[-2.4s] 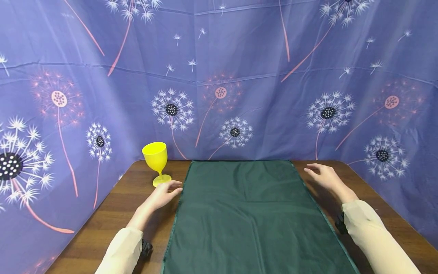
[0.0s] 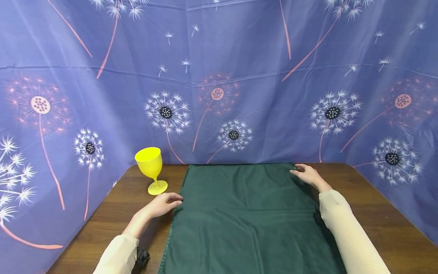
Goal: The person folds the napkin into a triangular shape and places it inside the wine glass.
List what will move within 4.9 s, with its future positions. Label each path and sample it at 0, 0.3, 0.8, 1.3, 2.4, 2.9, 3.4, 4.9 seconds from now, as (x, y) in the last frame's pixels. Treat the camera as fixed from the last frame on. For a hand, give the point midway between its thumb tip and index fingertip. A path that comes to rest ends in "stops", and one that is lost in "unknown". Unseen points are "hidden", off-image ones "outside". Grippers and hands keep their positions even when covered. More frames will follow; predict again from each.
right hand: (299, 168) (298, 167) (294, 168) (297, 166) (294, 167) (291, 170) (286, 173) (270, 181)

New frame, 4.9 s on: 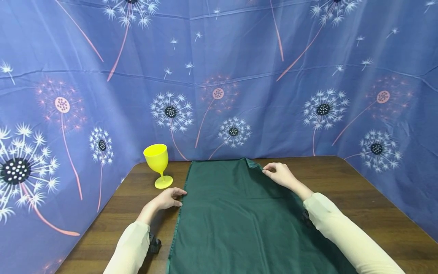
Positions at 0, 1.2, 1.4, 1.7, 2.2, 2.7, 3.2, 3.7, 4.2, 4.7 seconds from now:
right hand: (268, 172) (257, 183) (256, 184) (253, 187) (252, 192) (249, 199) (251, 206) (253, 210) (257, 207) (260, 204)

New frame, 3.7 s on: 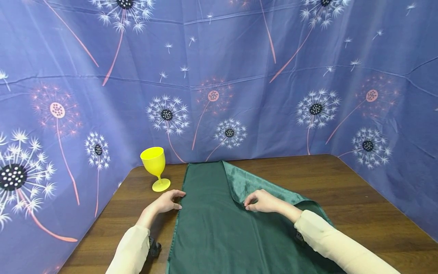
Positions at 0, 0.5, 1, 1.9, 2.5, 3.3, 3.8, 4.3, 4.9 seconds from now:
right hand: (250, 210) (254, 206) (257, 203) (255, 199) (253, 201) (245, 203) (240, 206) (235, 210) (233, 215)

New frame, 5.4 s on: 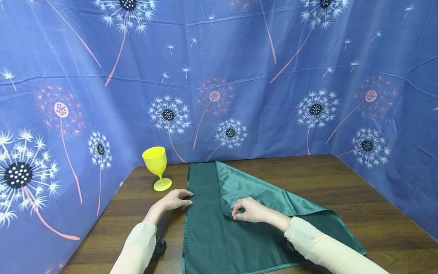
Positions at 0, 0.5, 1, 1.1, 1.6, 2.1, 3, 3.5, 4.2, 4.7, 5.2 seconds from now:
right hand: (237, 219) (242, 216) (248, 215) (248, 215) (249, 216) (255, 213) (258, 204) (260, 201) (263, 199) stops

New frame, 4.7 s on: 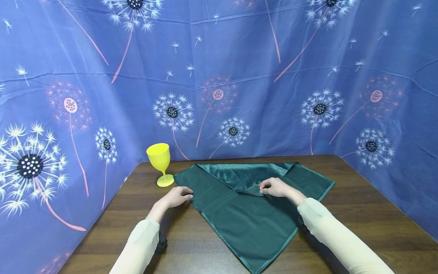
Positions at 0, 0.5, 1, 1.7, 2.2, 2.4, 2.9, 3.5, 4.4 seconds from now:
right hand: (265, 194) (264, 196) (264, 196) (261, 188) (261, 187) (259, 186) (253, 190) (251, 197) (252, 207)

